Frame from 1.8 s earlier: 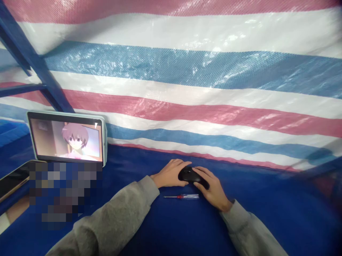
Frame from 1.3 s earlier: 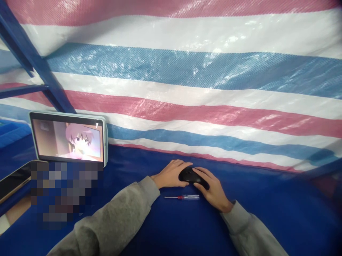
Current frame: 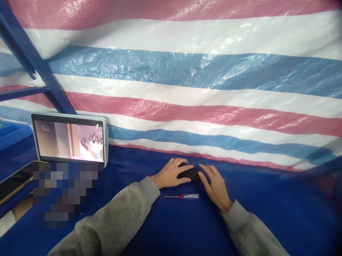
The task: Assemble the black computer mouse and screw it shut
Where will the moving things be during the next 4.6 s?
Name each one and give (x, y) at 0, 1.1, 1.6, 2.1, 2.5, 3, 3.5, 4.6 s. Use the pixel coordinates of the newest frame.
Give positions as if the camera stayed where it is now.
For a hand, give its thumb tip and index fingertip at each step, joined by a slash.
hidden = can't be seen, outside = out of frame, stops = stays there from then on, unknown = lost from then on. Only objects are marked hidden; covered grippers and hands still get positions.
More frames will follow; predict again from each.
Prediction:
small screwdriver with clear and red handle: (182, 196) (197, 163) (198, 162) (198, 162) (199, 161) (195, 162) (198, 161) (206, 166)
left hand: (191, 181)/(195, 167) (188, 169)/(187, 165) (187, 169)/(187, 169) (187, 169)/(186, 169) (187, 169)/(186, 169) (187, 170)/(186, 170) (190, 174)/(190, 165) (192, 183)/(194, 167)
right hand: (202, 174)/(199, 168) (202, 158)/(203, 162) (202, 157)/(203, 160) (201, 158)/(201, 160) (202, 158)/(202, 161) (197, 159)/(199, 158) (199, 155)/(201, 158) (202, 156)/(208, 163)

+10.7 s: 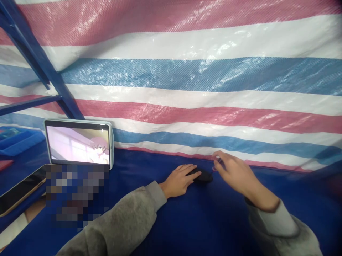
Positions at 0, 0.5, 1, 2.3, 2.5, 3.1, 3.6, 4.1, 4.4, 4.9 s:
right hand: (215, 160)/(213, 158) (218, 161)/(212, 158) (214, 159)/(214, 160) (215, 159)/(217, 167) (223, 163)/(216, 160) (216, 160)/(215, 162) (216, 161)/(213, 159) (217, 160)/(212, 158) (216, 159)/(211, 156) (213, 159)/(211, 155)

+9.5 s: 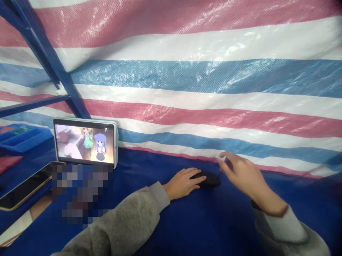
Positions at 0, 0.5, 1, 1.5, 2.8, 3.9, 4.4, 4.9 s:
black computer mouse: (206, 179) (206, 179) (206, 179) (206, 180) (196, 174) (196, 173) (198, 173) (198, 173)
small screwdriver with clear and red handle: (222, 169) (222, 169) (222, 168) (222, 170) (220, 175) (209, 193) stops
right hand: (221, 160)/(220, 159) (224, 160)/(221, 156) (222, 159)/(220, 155) (223, 161)/(220, 162) (216, 164)/(214, 160) (207, 174)/(205, 168) (203, 176)/(203, 169) (203, 176)/(203, 169)

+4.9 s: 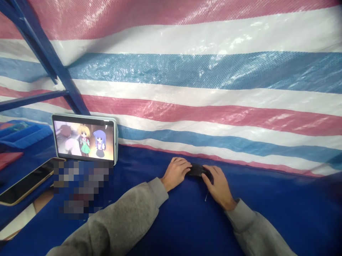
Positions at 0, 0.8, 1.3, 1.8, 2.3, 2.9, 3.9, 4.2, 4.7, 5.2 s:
small screwdriver with clear and red handle: (208, 191) (208, 191) (208, 191) (210, 189) (219, 152) (210, 161) (212, 165) stops
left hand: (190, 168)/(194, 167) (193, 177)/(197, 165) (191, 165)/(194, 163) (197, 179)/(200, 168) (197, 178)/(200, 167) (197, 179)/(201, 168) stops
right hand: (203, 173)/(203, 166) (203, 174)/(202, 166) (202, 174)/(201, 164) (210, 174)/(209, 170) (214, 148)/(215, 140) (211, 158)/(209, 152) (215, 158)/(207, 153) stops

